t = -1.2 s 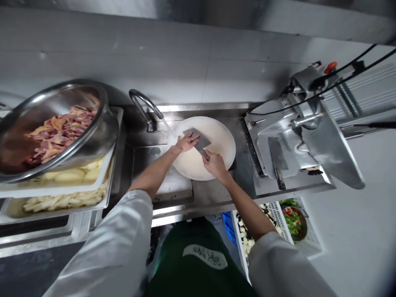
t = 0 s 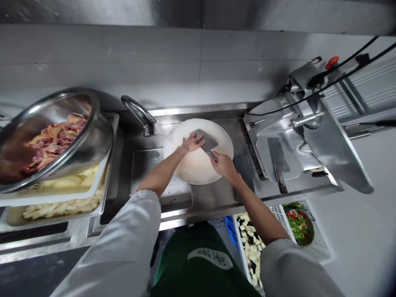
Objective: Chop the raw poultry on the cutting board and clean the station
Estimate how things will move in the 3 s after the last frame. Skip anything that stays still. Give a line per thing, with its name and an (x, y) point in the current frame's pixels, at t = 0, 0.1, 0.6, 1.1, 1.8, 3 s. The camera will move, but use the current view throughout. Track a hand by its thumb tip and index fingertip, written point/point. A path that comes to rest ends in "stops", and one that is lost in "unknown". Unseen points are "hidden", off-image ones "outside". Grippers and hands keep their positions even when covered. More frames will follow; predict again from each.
steel cleaver: (207, 143) (215, 156) (224, 151) (234, 176) (215, 163) (225, 175)
left hand: (204, 141)/(202, 135) (215, 155)/(211, 147) (227, 145)/(226, 140) (232, 174)/(229, 163) (211, 164)/(206, 154) (220, 186)/(212, 171)
right hand: (211, 159)/(211, 152) (224, 174)/(223, 166) (231, 167)/(233, 161) (243, 202)/(240, 193) (229, 184)/(226, 175) (249, 193)/(246, 183)

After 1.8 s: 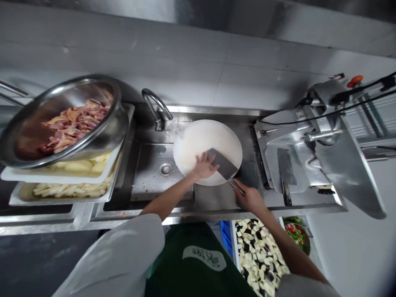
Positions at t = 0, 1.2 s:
steel cleaver: (223, 166) (233, 179)
left hand: (219, 166)/(215, 155) (226, 189)/(219, 173)
right hand: (236, 189)/(234, 179) (255, 199)/(253, 190)

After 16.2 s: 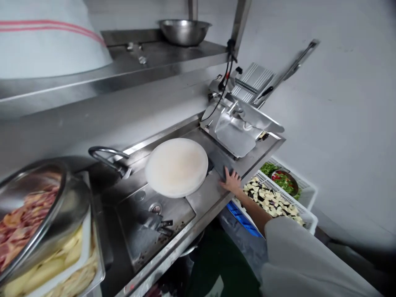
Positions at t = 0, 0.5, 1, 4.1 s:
round white cutting board: (176, 167) (176, 167) hidden (193, 151)
dark grey cloth: (220, 163) (221, 161) (225, 166) (213, 179)
right hand: (220, 183)/(226, 168) (226, 176)/(227, 163) unknown

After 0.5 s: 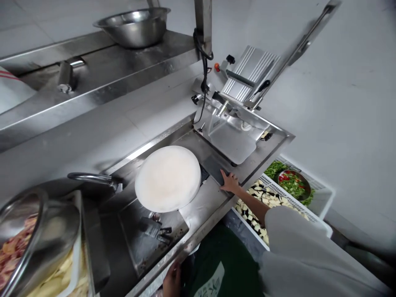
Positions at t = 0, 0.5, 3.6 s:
round white cutting board: (168, 177) hidden (184, 159)
dark grey cloth: (215, 169) (220, 174) (206, 189)
left hand: (179, 266)/(180, 263) (170, 214)/(171, 213) (177, 199)/(175, 204)

